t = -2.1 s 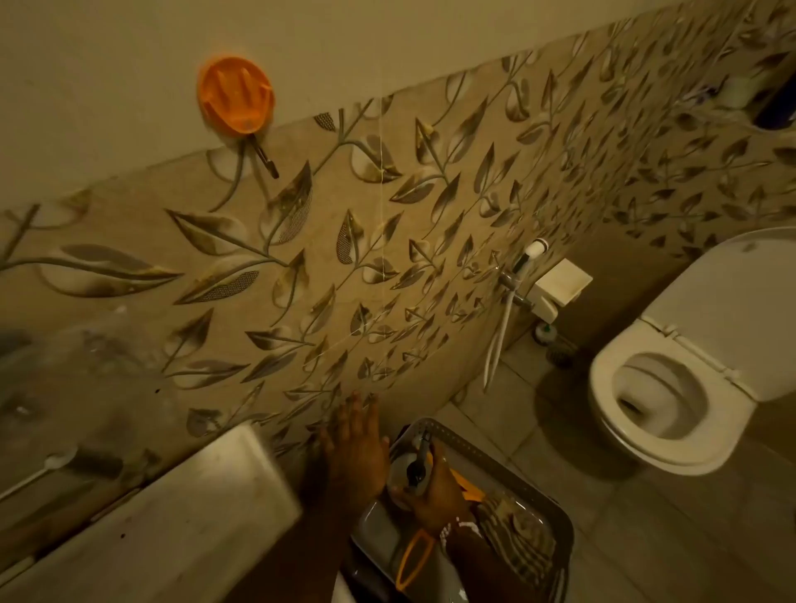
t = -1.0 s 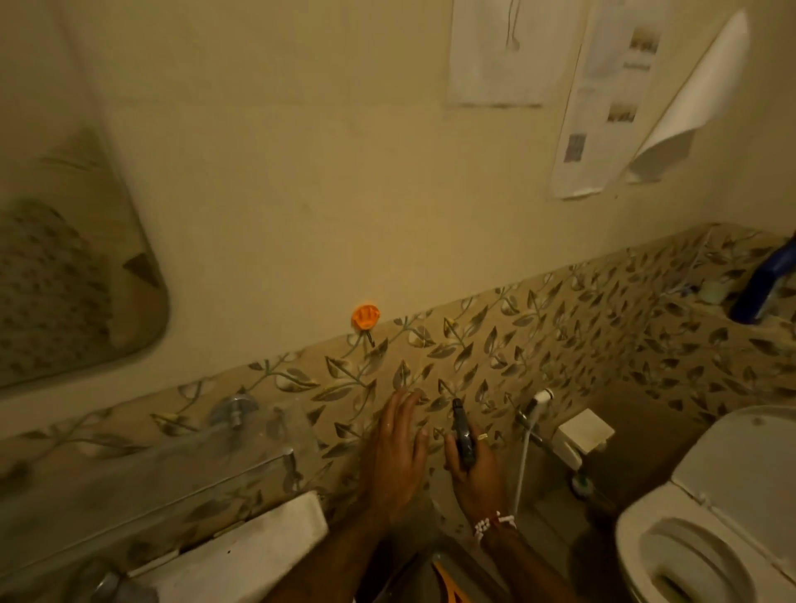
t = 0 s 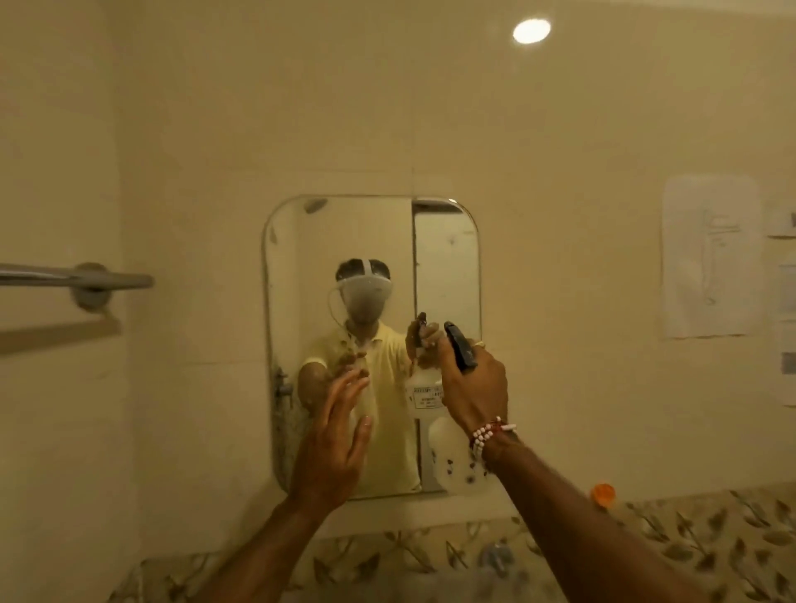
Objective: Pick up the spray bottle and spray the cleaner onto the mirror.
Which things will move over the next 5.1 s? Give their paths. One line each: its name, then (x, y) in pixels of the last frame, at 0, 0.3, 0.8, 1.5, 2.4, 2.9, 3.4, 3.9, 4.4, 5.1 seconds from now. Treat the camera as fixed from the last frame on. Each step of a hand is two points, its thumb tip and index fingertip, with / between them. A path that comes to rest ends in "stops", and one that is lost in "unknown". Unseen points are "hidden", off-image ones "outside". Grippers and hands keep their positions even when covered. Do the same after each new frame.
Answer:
white spray bottle with black nozzle: (458, 416) (456, 365) (416, 371) (409, 431) (426, 506) (364, 567) (472, 576) outside outside outside
left hand: (366, 411)/(366, 372) (315, 379)/(297, 340) (285, 359)/(255, 318) (279, 362)/(253, 324) (285, 391)/(267, 352) (248, 410)/(229, 370) (333, 420)/(315, 380) (443, 466)/(431, 417) (590, 534)/(575, 487) outside
right hand: (441, 331)/(443, 354) (449, 275)/(445, 296) (387, 272)/(388, 301) (385, 334)/(386, 355) (392, 407)/(399, 446) (335, 451)/(344, 489) (441, 458)/(449, 493) (521, 499)/(526, 528) (668, 570)/(671, 591) outside

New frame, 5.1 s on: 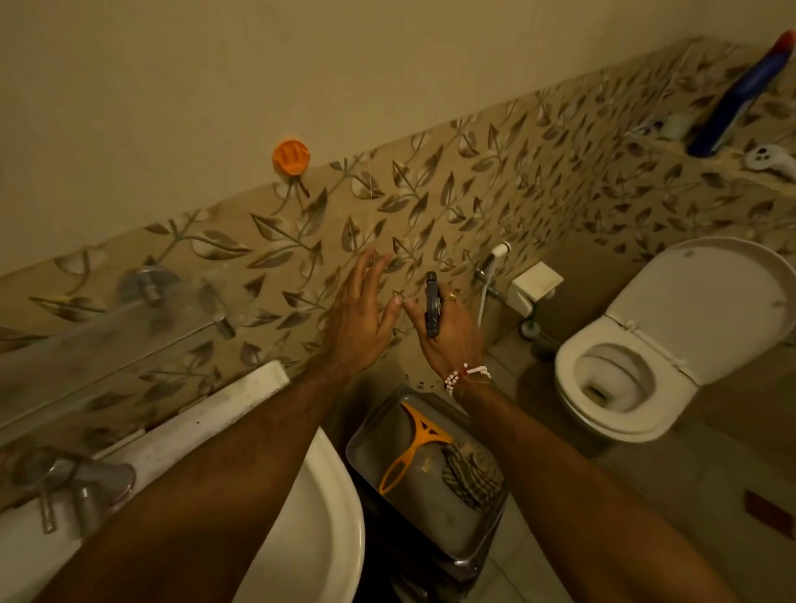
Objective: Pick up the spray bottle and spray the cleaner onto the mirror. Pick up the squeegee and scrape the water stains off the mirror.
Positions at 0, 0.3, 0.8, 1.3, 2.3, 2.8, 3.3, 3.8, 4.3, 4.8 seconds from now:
white spray bottle with black nozzle: (425, 348) (409, 373) (389, 407) (393, 423) (398, 427) (398, 427) (398, 427) hidden hidden hidden
orange squeegee: (419, 436) (419, 436) (419, 436) (419, 436) hidden hidden (463, 347) (408, 125) hidden hidden
left hand: (398, 294)/(388, 255) (387, 341)/(376, 303) (372, 381)/(363, 340) (369, 387)/(364, 343) (369, 386)/(361, 342) (377, 374)/(367, 329) (390, 309)/(378, 253) (301, 201)/(269, 110) unknown
right hand: (408, 297)/(426, 289) (391, 348)/(415, 337) (372, 404)/(396, 379) (387, 427)/(405, 391) unknown

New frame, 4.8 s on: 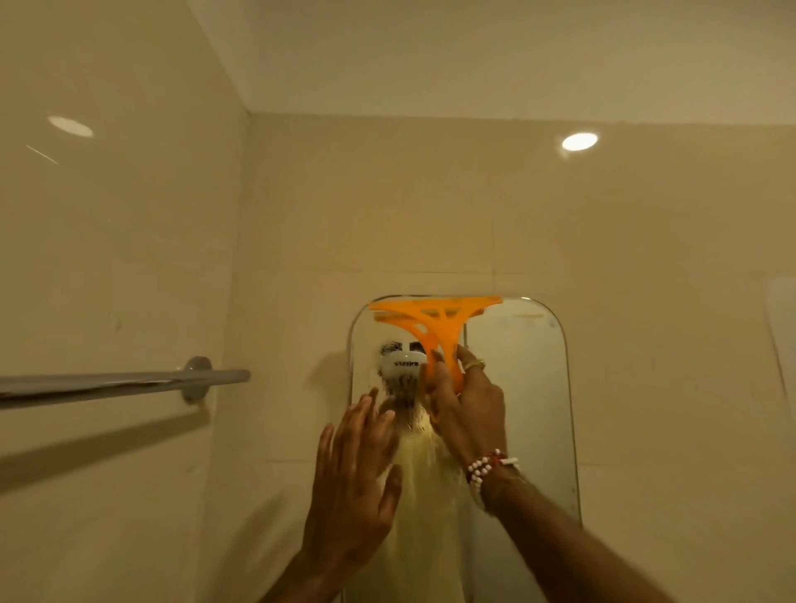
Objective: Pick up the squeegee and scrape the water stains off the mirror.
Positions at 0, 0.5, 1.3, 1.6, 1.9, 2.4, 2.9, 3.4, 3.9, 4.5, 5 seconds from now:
orange squeegee: (444, 327) (410, 320) (408, 360) (441, 347) (521, 342) (558, 405) (508, 413) (406, 407) (412, 453) (570, 425) (577, 499)
left hand: (398, 463)/(390, 408) (338, 460)/(323, 419) (350, 473)/(331, 431) (370, 473)/(353, 433) (414, 464)/(386, 422) (405, 473)/(375, 420) (343, 468)/(318, 421) (290, 467)/(270, 421) (323, 470)/(303, 425) (392, 464)/(368, 419) (396, 480)/(374, 432)
right hand: (441, 358)/(449, 342) (405, 349)/(419, 335) (421, 388)/(423, 368) (468, 360)/(465, 339) (555, 361)/(551, 339) (565, 439)/(563, 427) (481, 431)/(455, 447) (379, 435)/(364, 458) (418, 492)/(425, 510) (600, 449)/(618, 461) (571, 536)/(571, 571)

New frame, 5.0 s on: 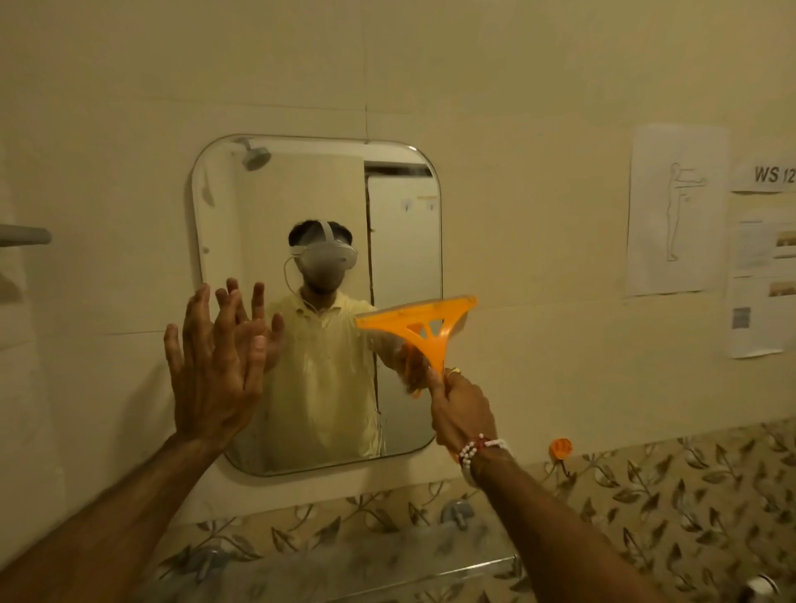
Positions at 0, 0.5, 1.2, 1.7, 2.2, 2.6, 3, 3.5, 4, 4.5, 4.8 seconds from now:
orange squeegee: (429, 334) (397, 336) (268, 374) (286, 390) (412, 359) (427, 395) (405, 425) (280, 448) (272, 474) (321, 469) (397, 458)
left hand: (255, 337)/(227, 293) (197, 339)/(168, 292) (130, 354)/(102, 306) (179, 362)/(151, 318) (236, 357)/(213, 312) (232, 361)/(213, 317) (203, 368)/(190, 327) (136, 366)/(128, 325) (152, 386)/(144, 346) (219, 377)/(207, 337) (263, 372)/(251, 334)
right hand: (429, 368)/(429, 395) (370, 359)/(348, 380) (246, 412)/(241, 441) (310, 420)/(333, 436) (442, 378)/(466, 389) (434, 431)/(437, 454) (391, 458)/(375, 492) (253, 482)/(233, 520) (263, 522)/(269, 550) (349, 504)/(371, 514) (425, 487)/(445, 491)

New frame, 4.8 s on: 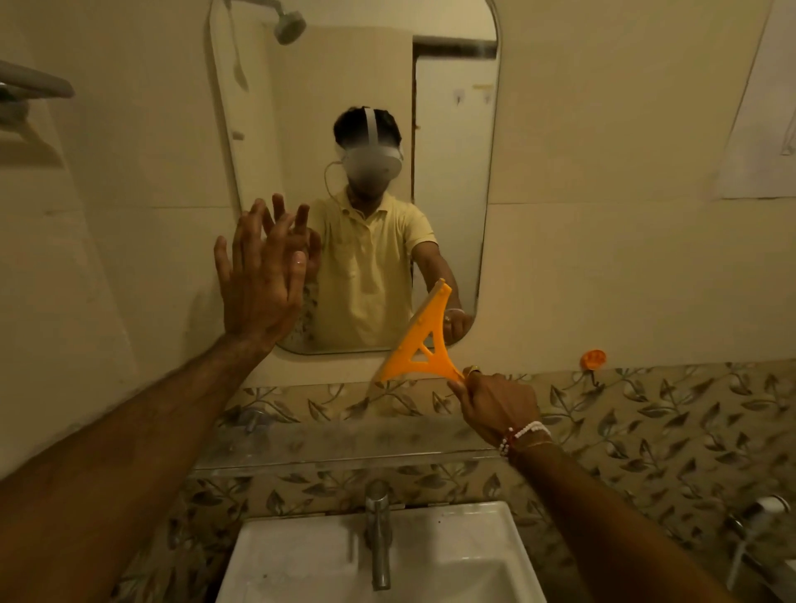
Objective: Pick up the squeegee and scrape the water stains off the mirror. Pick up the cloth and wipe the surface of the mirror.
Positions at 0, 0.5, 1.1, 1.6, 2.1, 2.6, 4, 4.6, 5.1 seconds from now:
orange squeegee: (425, 349) (475, 349) (505, 372) (601, 435) (731, 526) outside outside stops
checked cloth: hidden hidden hidden outside outside outside outside outside (622, 423)
left hand: (295, 252)/(282, 212) (314, 257)/(303, 218) (363, 272)/(357, 231) (497, 353)/(502, 308) (673, 462)/(674, 419) (678, 594)/(670, 554) outside/(627, 594) (675, 572)/(665, 544) (644, 443)/(626, 415)
right hand: (451, 377)/(469, 383) (503, 379)/(523, 392) (531, 409)/(545, 423) (614, 483)/(627, 509) (746, 578)/outside outside outside outside (649, 422)/(638, 410)

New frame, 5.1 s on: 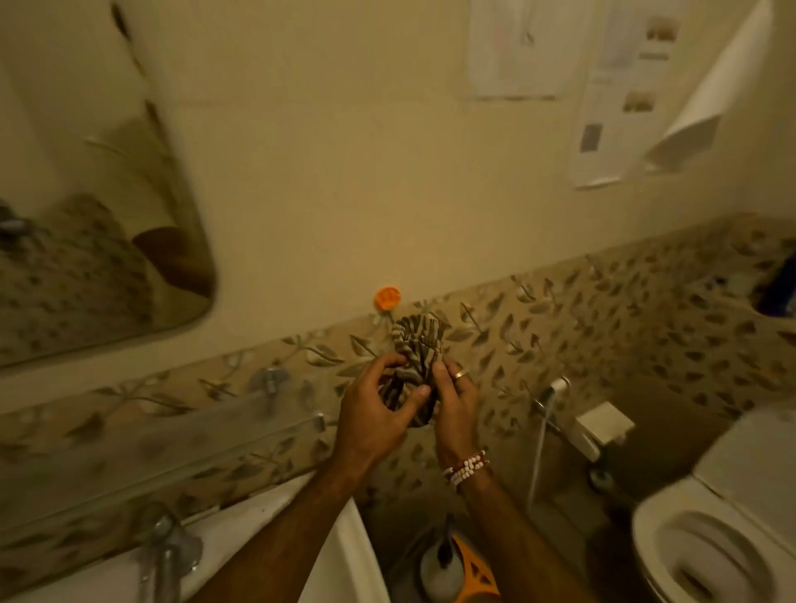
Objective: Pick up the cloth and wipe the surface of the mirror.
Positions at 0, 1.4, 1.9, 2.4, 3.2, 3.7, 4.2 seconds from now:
checked cloth: (414, 361) outside outside outside outside outside outside
left hand: (420, 382)/(405, 356) outside outside outside outside outside outside
right hand: (426, 358)/(415, 348) outside outside outside outside outside outside

